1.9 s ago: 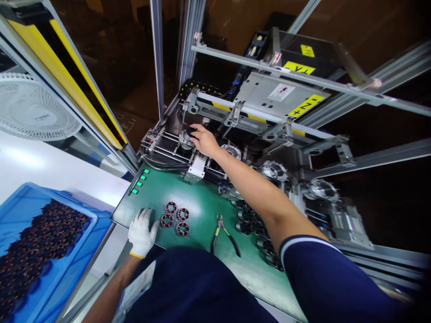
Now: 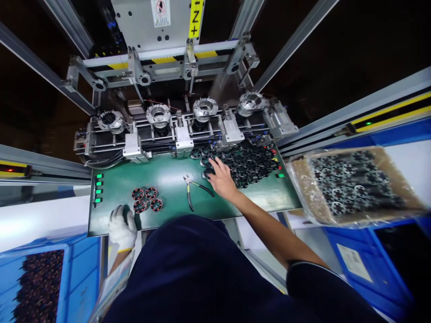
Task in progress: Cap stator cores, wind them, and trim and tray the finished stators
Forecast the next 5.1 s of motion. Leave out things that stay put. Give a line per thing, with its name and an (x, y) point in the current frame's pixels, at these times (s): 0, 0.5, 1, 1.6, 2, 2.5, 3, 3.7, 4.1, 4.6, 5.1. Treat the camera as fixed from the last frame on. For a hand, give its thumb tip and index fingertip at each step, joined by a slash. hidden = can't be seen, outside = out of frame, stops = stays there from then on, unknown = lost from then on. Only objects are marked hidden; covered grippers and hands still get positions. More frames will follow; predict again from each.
black-capped stator core: (209, 173) (170, 103) (158, 112) stops
black-capped stator core: hidden hidden hidden hidden hidden (208, 161) (204, 166) (210, 100) (208, 101) (207, 106) (207, 106)
right hand: (207, 180)/(206, 181) (167, 116)/(166, 115) (161, 118)/(159, 118) (165, 128)/(156, 124) (192, 186)/(185, 182) (207, 167)/(204, 168) (202, 171)/(201, 173) (211, 107)/(208, 106) (211, 109)/(205, 107) (223, 102)/(213, 92) (221, 176)/(218, 171)

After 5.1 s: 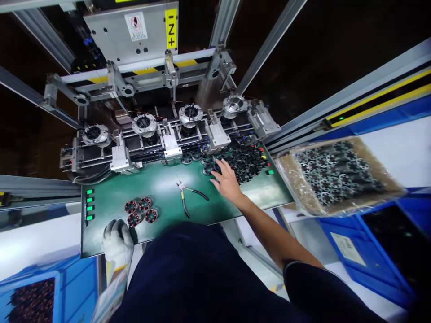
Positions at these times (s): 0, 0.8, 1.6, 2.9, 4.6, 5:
black-capped stator core: (215, 170) (240, 91) (237, 96) (231, 101) stops
right hand: (212, 178)/(209, 174) (238, 100)/(237, 96) (237, 104)/(234, 101) unknown

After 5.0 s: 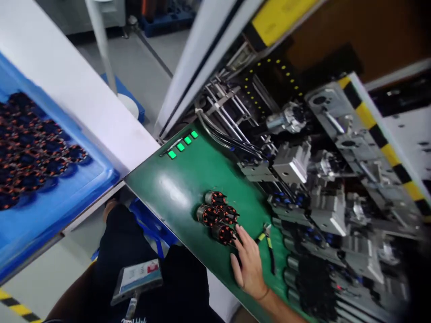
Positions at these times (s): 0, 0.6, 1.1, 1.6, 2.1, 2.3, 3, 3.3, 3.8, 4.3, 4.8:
copper-wound stator: (207, 214) (207, 214) (206, 210) (192, 210) (187, 213) (187, 212) (188, 212) (190, 214) (184, 209) hidden hidden
copper-wound stator: (215, 199) (215, 199) (215, 199) (215, 199) (215, 199) (215, 199) (215, 199) (215, 199) (215, 199) (221, 211) (219, 226)
copper-wound stator: (224, 234) (224, 234) (236, 221) (236, 214) stops
right hand: (234, 253)/(231, 235) (230, 249)/(243, 236) (230, 232)/(237, 223) (195, 213)/(193, 217) (199, 214)/(194, 213) (196, 215)/(190, 214) (198, 213)/(191, 213) (192, 233)/(194, 241) (201, 242)/(203, 245) (210, 207)/(206, 205) (198, 210)/(199, 207)

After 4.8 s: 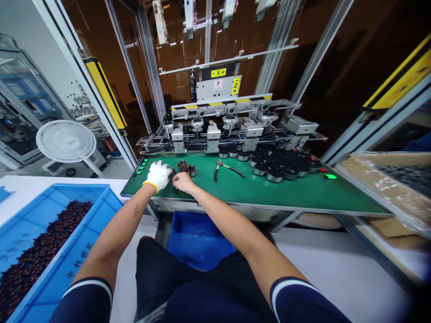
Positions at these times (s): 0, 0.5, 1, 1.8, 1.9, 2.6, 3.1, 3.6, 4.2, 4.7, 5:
copper-wound stator: (172, 175) (164, 179) stops
copper-wound stator: (182, 166) (182, 166) (181, 167) (187, 177) (187, 178) (180, 178) (175, 179) stops
copper-wound stator: (191, 170) (191, 170) (194, 178) (210, 169) (210, 169) (210, 169) (210, 171) (211, 175) (210, 183) (221, 228) (203, 218)
left hand: (169, 179)/(170, 174) (168, 183)/(164, 184) (183, 174)/(176, 170) (186, 183)/(184, 176) (187, 182)/(185, 179) (206, 175)/(197, 171) (213, 183)/(207, 179) (212, 181)/(209, 175) (213, 191)/(210, 188) (226, 254)/(210, 193) (202, 230)/(189, 190)
right hand: (167, 182)/(170, 183) (183, 183)/(183, 182) (192, 182)/(194, 178) (185, 183)/(189, 184) (188, 184)/(192, 186) (214, 181)/(218, 178) (210, 175)/(213, 177) (210, 182)/(213, 185) (237, 197)/(234, 197) (237, 224)/(205, 221) (229, 220)/(216, 214)

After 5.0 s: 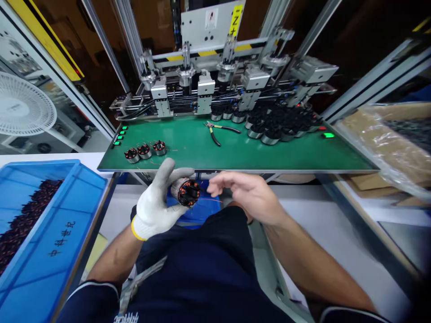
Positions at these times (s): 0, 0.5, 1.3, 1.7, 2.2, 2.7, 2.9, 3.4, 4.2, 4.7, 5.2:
copper-wound stator: (188, 192) (186, 199) (181, 200) (183, 201) (140, 183) (135, 186) (134, 183) (135, 184) (137, 189) (140, 189) (165, 209)
green and black cutting pliers: (214, 129) (214, 129) (214, 129) (214, 129) (214, 129) (211, 128) (211, 136) (198, 212) (182, 210) (192, 197) (177, 182)
left hand: (188, 203)/(170, 160) (184, 209)/(170, 168) (176, 208)/(174, 174) (176, 206)/(180, 178) (154, 187)/(118, 159) (151, 190)/(112, 163) (150, 189)/(110, 161) (152, 189)/(111, 161) (154, 195)/(116, 167) (154, 200)/(126, 165) (162, 220)/(163, 176)
right hand: (219, 193)/(204, 185) (203, 205)/(202, 209) (196, 209)/(198, 210) (189, 204)/(198, 216) (207, 163)/(209, 169) (208, 138)/(214, 130) (209, 142)/(213, 139) (197, 242)/(189, 222) (184, 239)/(172, 218) (193, 218)/(184, 200) (185, 207)/(167, 179)

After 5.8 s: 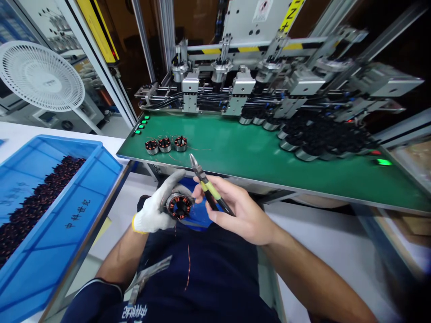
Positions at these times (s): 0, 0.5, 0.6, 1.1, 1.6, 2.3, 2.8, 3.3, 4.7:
copper-wound stator: (179, 205) (166, 187) (163, 185) (153, 180) (153, 182) (172, 202) (168, 201) (173, 205) (182, 207)
green and black cutting pliers: (205, 182) (240, 139) (241, 140) (237, 144) (234, 146) stops
left hand: (179, 222)/(184, 171) (172, 201)/(157, 160) (171, 199)/(153, 160) (166, 186)/(143, 162) (162, 188)/(138, 162) (174, 210)/(168, 190) (177, 217)/(164, 190) (180, 220)/(169, 192) (189, 222)/(182, 192)
right hand: (208, 214)/(192, 183) (240, 153)/(240, 135) (240, 152)/(243, 136) (237, 153)/(239, 140) (234, 153)/(238, 143) (190, 204)/(187, 211) (186, 198)/(192, 208) (190, 197)/(191, 206) (203, 200)/(204, 208)

